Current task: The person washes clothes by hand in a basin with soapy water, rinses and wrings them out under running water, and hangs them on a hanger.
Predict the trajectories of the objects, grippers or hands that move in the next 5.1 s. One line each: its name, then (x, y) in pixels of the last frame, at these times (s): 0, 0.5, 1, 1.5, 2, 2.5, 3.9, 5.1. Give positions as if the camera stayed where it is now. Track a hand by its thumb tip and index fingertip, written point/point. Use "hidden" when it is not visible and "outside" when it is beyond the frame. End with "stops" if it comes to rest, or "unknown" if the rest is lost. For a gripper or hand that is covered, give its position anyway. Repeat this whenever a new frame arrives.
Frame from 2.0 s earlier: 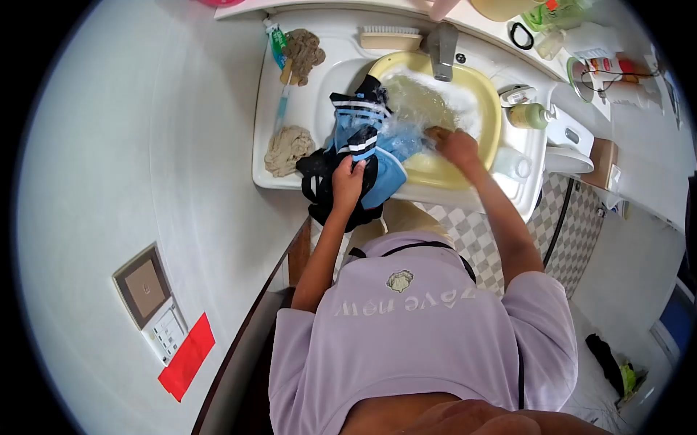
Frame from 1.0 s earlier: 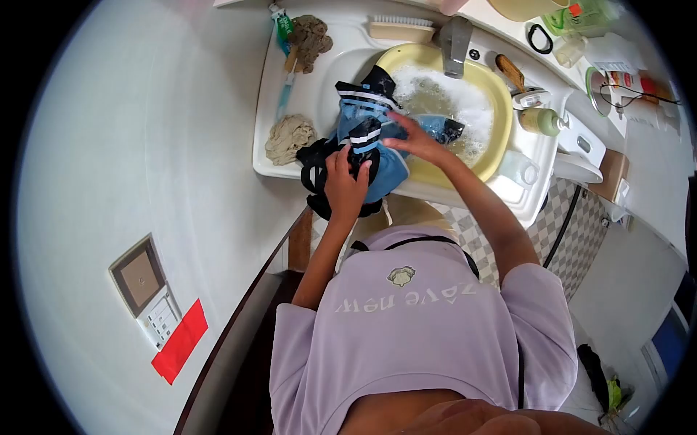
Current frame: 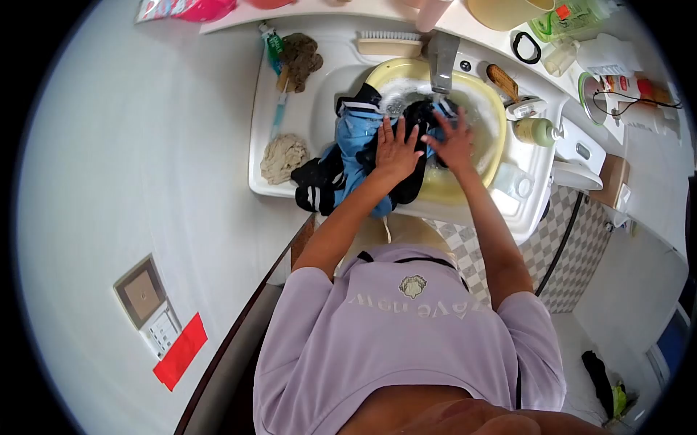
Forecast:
blue and black striped garment: (365, 150) (365, 159) (372, 153) (371, 165) (367, 144) (392, 150) (408, 154) (404, 162)
left hand: (419, 150)/(418, 126) (407, 126)/(403, 114) (400, 119)/(403, 123) (354, 168)/(329, 149) (345, 166)/(334, 160) (412, 147)/(414, 137) (415, 133)/(409, 113) (383, 159)/(385, 142)
right hand: (426, 138)/(438, 115) (421, 129)/(425, 128) (432, 123)/(436, 119) (345, 127)/(334, 104) (413, 141)/(404, 130) (421, 139)/(420, 113) (427, 141)/(434, 122) (432, 151)/(441, 137)

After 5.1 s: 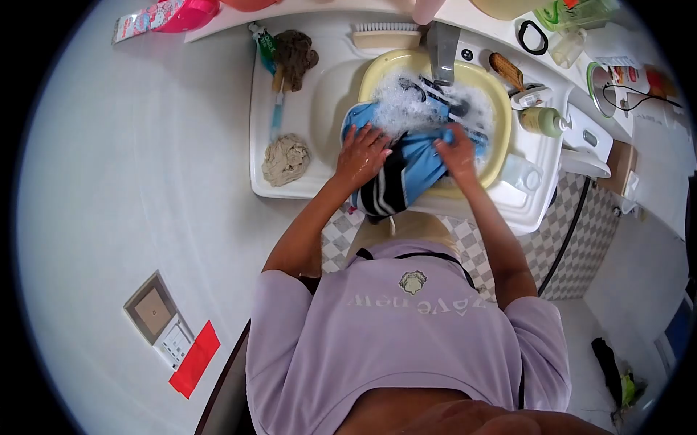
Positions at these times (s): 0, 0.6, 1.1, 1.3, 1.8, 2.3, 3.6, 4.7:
blue and black striped garment: (408, 158) (418, 165) (423, 155) (431, 145) (430, 132) (419, 136) (402, 133) (445, 149)
left hand: (387, 155)/(387, 138) (411, 144)/(410, 129) (418, 166)/(417, 149) (412, 202)/(416, 177) (408, 164)/(404, 163) (399, 150)/(393, 149) (415, 134)/(415, 124) (396, 158)/(391, 144)
right hand: (436, 145)/(445, 130) (431, 139)/(429, 124) (442, 137)/(436, 120) (455, 172)/(442, 163) (463, 136)/(458, 141) (432, 156)/(448, 130) (437, 132)/(438, 117) (506, 147)/(506, 130)

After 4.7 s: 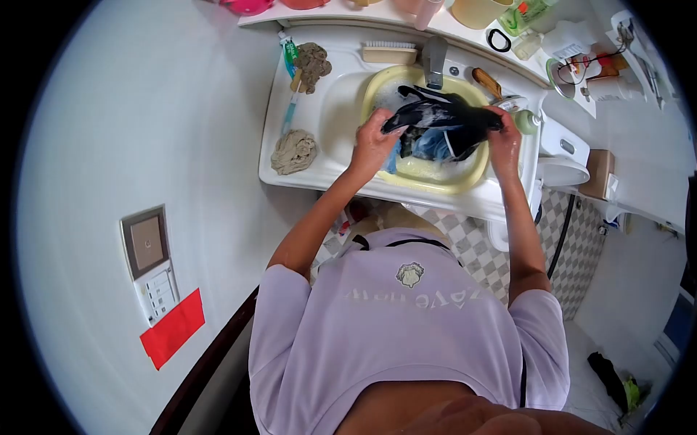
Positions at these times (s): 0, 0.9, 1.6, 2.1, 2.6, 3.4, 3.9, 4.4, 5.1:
blue and black striped garment: (438, 125) (430, 136) (426, 157) (441, 128) (490, 136) (427, 112) (383, 110) (364, 137) (349, 149)
yellow plastic basin: (428, 128) (428, 128) (428, 128) (428, 128) (428, 128) (431, 132) (433, 132) (441, 133) (440, 133)
left hand: (399, 132)/(395, 119) (437, 159)/(424, 114) (408, 170)/(400, 165) (436, 170)/(411, 127) (450, 146)/(424, 106) (420, 115)/(401, 92) (369, 110)/(347, 94) (345, 138)/(322, 125) (341, 157)/(317, 141)
right hand: (486, 124)/(484, 109) (442, 138)/(444, 119) (435, 134)/(437, 125) (459, 109)/(454, 105) (576, 126)/(561, 107) (474, 167)/(486, 156) (473, 164)/(482, 166) (490, 156)/(493, 151) (491, 129)/(492, 125)

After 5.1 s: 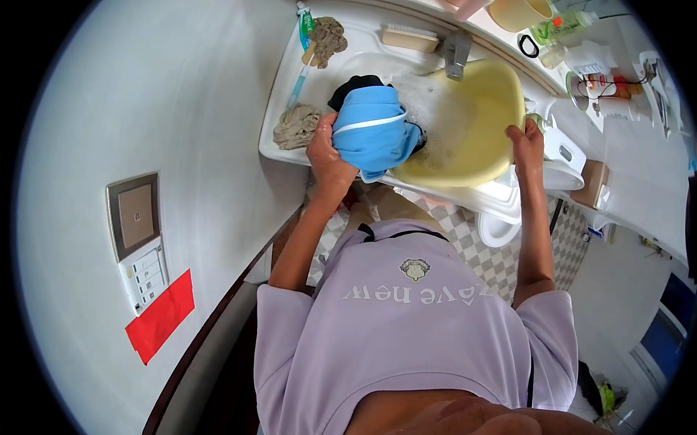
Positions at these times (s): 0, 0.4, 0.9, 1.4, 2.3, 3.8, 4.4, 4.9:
blue and black striped garment: (372, 127) (367, 134) (361, 139) (348, 123) (393, 125) (393, 129) (392, 132) (383, 134)
yellow plastic basin: (460, 124) (452, 120) (447, 122) (454, 124) (437, 114) stops
left hand: (363, 134)/(339, 115) (365, 144)/(341, 123) (361, 149)/(338, 128) (347, 129)/(312, 104) (380, 130)/(359, 112) (391, 142)/(366, 120) (384, 141)/(365, 122) (381, 146)/(358, 123)
right hand: (511, 127)/(511, 123) (487, 102)/(496, 111) (480, 108)/(489, 118) (509, 145)/(509, 140) (482, 56)/(465, 57) (442, 83)/(434, 87) (445, 85)/(440, 93) (488, 131)/(497, 131)

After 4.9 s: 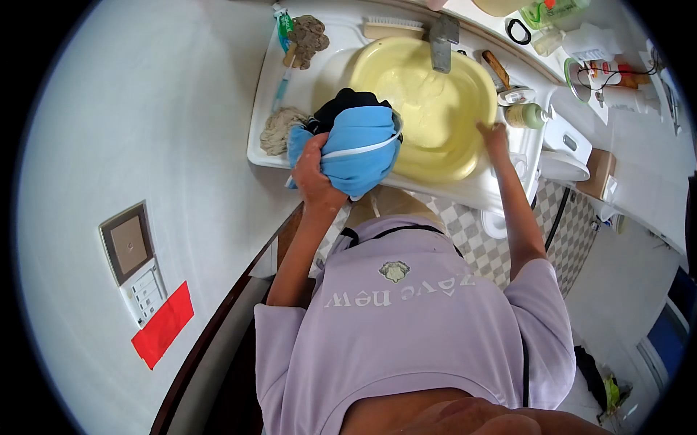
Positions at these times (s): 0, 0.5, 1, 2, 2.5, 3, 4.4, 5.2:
blue and black striped garment: (355, 144) (353, 144) (351, 153) (429, 116) (418, 104) (398, 104) stops
yellow plastic basin: (423, 109) (454, 132) (457, 143) (419, 112) (412, 108) stops
left hand: (353, 156)/(328, 134) (339, 160)/(314, 139) (342, 176)/(320, 153) (434, 140)/(428, 101) (413, 124)/(411, 100) (422, 104)/(421, 97) (417, 71)/(424, 72) (448, 106)/(453, 97)
right hand: (482, 124)/(493, 123) (505, 129)/(502, 124) (472, 138)/(483, 155) (471, 126)/(470, 119) (475, 130)/(489, 128) (426, 72)/(427, 76) (433, 67)/(423, 65) (405, 75)/(398, 74)

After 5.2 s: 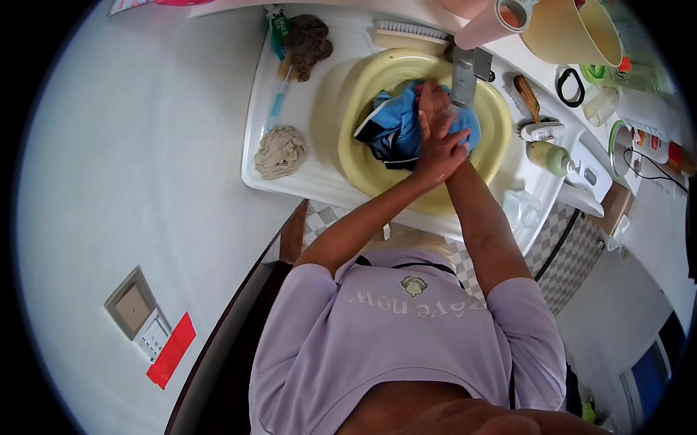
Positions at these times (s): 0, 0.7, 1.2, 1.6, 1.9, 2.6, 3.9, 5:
blue and black striped garment: (405, 126) (413, 137) (425, 147) (421, 136) (423, 138) (418, 140) (434, 155) (428, 145)
left hand: (464, 146)/(471, 136) (415, 116)/(405, 100) (422, 131)/(421, 117) (417, 94)/(416, 87) (416, 104)/(409, 99) (414, 138)/(404, 124) (416, 139)/(416, 126) (441, 126)/(440, 106)
right hand: (420, 94)/(413, 90) (429, 140)/(435, 128) (430, 142)/(441, 121) (428, 111)/(434, 100) (433, 115)/(437, 104) (422, 145)/(432, 123) (473, 129)/(475, 131) (367, 189)/(350, 194)

